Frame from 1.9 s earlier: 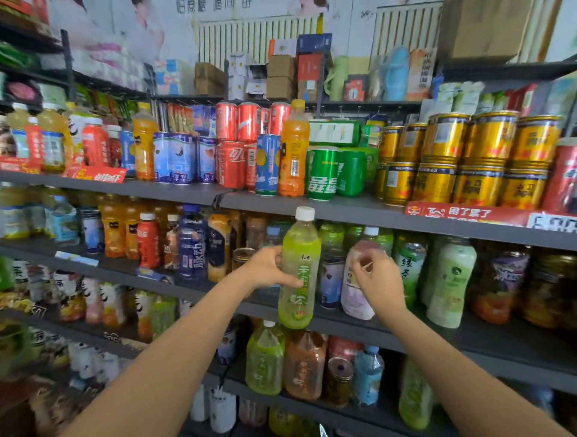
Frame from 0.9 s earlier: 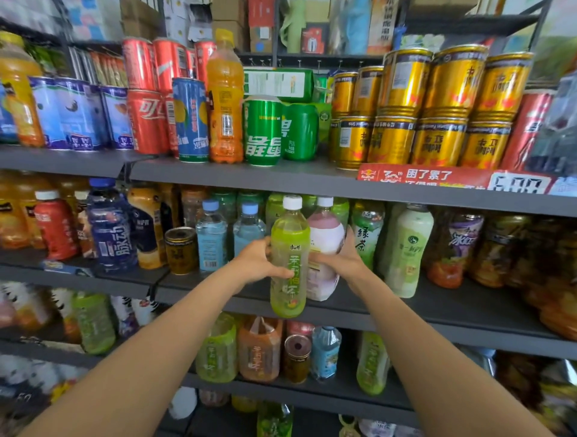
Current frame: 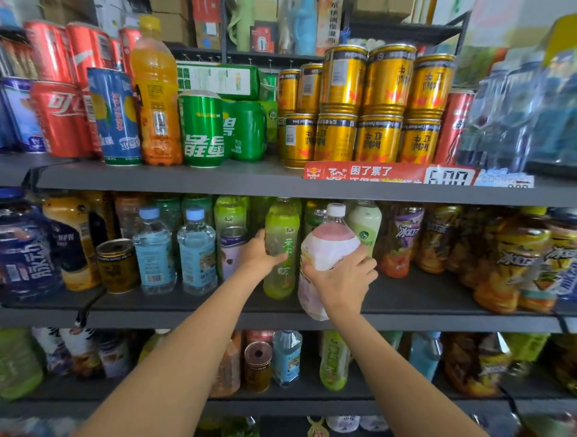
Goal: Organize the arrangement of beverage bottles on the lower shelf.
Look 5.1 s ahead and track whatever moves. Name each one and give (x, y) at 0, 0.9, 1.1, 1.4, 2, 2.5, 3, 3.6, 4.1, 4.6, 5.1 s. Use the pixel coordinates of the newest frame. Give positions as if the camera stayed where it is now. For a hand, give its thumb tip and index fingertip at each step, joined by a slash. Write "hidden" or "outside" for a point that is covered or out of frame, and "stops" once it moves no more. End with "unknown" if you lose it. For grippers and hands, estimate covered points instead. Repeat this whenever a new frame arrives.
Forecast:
green tea bottle with white cap: (281, 248) (293, 230) stops
pink drink bottle with white label: (326, 263) (210, 324) (141, 385) outside outside outside outside (311, 405) (310, 411) (304, 423) outside
left hand: (288, 255)/(270, 237) (213, 387)/(196, 322) outside/(132, 368) outside outside outside outside/(305, 420) (309, 430)/(296, 413) outside/(290, 431) (230, 429)/(235, 404) (243, 427)/(255, 378)
right hand: (303, 262)/(359, 246) (157, 348)/(250, 306) (75, 424)/(180, 354) (50, 407)/(61, 433) outside outside (312, 432)/(319, 424) outside/(316, 424) outside/(312, 427) (269, 429)/(265, 410) (279, 374)/(304, 355)

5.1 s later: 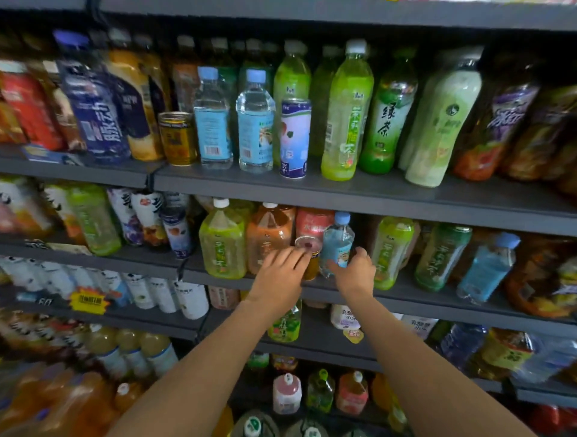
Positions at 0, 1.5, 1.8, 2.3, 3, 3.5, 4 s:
small water bottle with blue label and cap: (336, 245) outside outside outside outside outside outside
left hand: (294, 296)/(306, 258) outside outside outside outside outside outside
right hand: (330, 260)/(357, 249) outside unknown

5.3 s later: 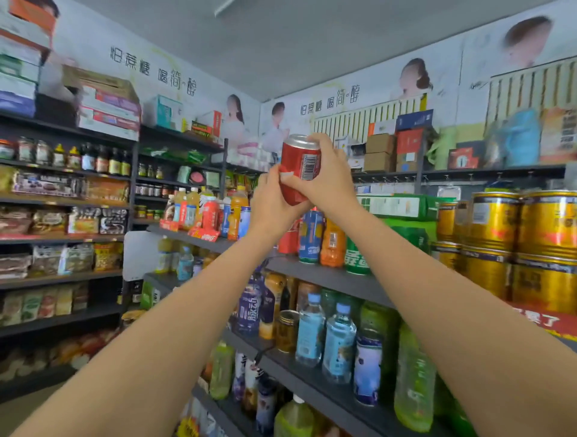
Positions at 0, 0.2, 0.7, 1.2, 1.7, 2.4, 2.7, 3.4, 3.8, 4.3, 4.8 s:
red cola can: (299, 169) (267, 175) (269, 188) (306, 193) (315, 199) stops
left hand: (321, 198)/(291, 169) (282, 199)/(262, 173) (278, 205)/(274, 190) (310, 202)/(308, 196) (317, 207)/(314, 201) (307, 197)/(308, 191) (289, 181)/(290, 174) (464, 203)/(464, 185) outside unknown
right hand: (280, 176)/(305, 138) (252, 177)/(273, 156) (256, 186)/(271, 170) (295, 187)/(311, 173) (306, 191)/(317, 179) (308, 184)/(318, 176) (307, 174)/(311, 166) (510, 209)/(533, 182) unknown

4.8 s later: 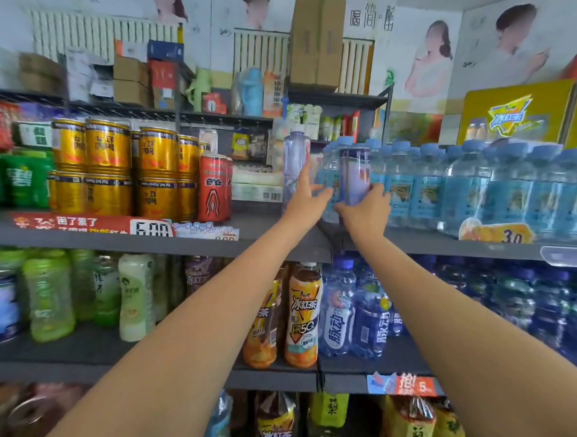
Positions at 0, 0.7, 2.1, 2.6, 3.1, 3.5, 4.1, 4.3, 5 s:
blue and white almond drink can: (354, 178) outside outside outside outside outside stops
left hand: (332, 186)/(310, 158) outside outside outside outside outside outside outside outside
right hand: (333, 205)/(366, 190) outside outside outside outside outside outside outside outside

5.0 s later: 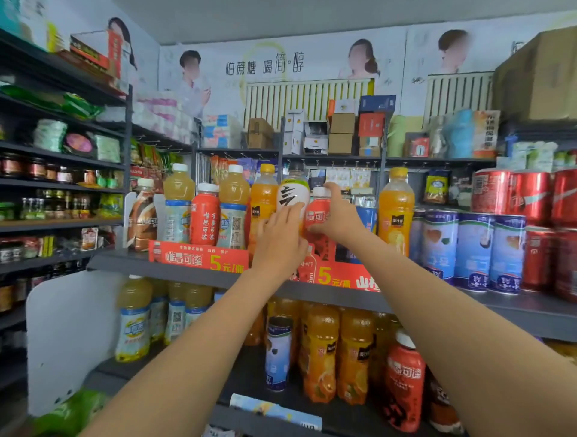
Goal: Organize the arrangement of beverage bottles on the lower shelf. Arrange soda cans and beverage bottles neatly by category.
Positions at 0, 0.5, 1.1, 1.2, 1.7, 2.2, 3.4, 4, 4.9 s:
yellow drink bottle with blue-white label: (233, 209) (233, 209) (233, 209) (233, 209) (227, 213) (222, 205) (98, 314) (159, 322) (81, 311)
left hand: (299, 231)/(300, 196) (288, 233)/(288, 198) (214, 204)/(224, 173) (202, 201)/(213, 172) (191, 198)/(194, 171) (175, 191)/(180, 164) (112, 327)/(106, 290) (159, 334)/(153, 313) (110, 201)/(117, 194)
right hand: (307, 226)/(324, 183) (311, 225)/(326, 184) (253, 180)/(258, 160) (236, 184)/(241, 158) (210, 194)/(228, 160) (208, 199)/(223, 156) (72, 295)/(116, 240) (139, 356)/(169, 340) (119, 208)/(130, 214)

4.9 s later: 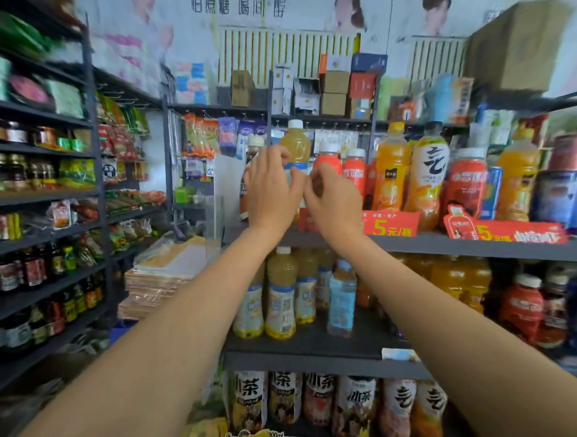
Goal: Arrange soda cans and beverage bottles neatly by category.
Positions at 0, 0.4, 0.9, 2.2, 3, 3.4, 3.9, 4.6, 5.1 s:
yellow drink bottle with blue-white label: (295, 162) (292, 177) (293, 151) (314, 302) (314, 294) (319, 295) stops
left hand: (294, 166)/(289, 158) (285, 152)/(274, 119) (305, 161)/(279, 118) (326, 304)/(299, 278) (295, 332)/(302, 303) (326, 287)/(334, 273) (322, 199)/(326, 179) (325, 318)/(336, 293) (319, 331)/(324, 305)
right hand: (304, 173)/(309, 181) (285, 152)/(296, 111) (278, 140)/(294, 89) (307, 321)/(325, 302) (311, 318)/(326, 304) (341, 279)/(341, 276) (355, 192)/(353, 189) (341, 317)/(360, 303) (332, 306)/(357, 292)

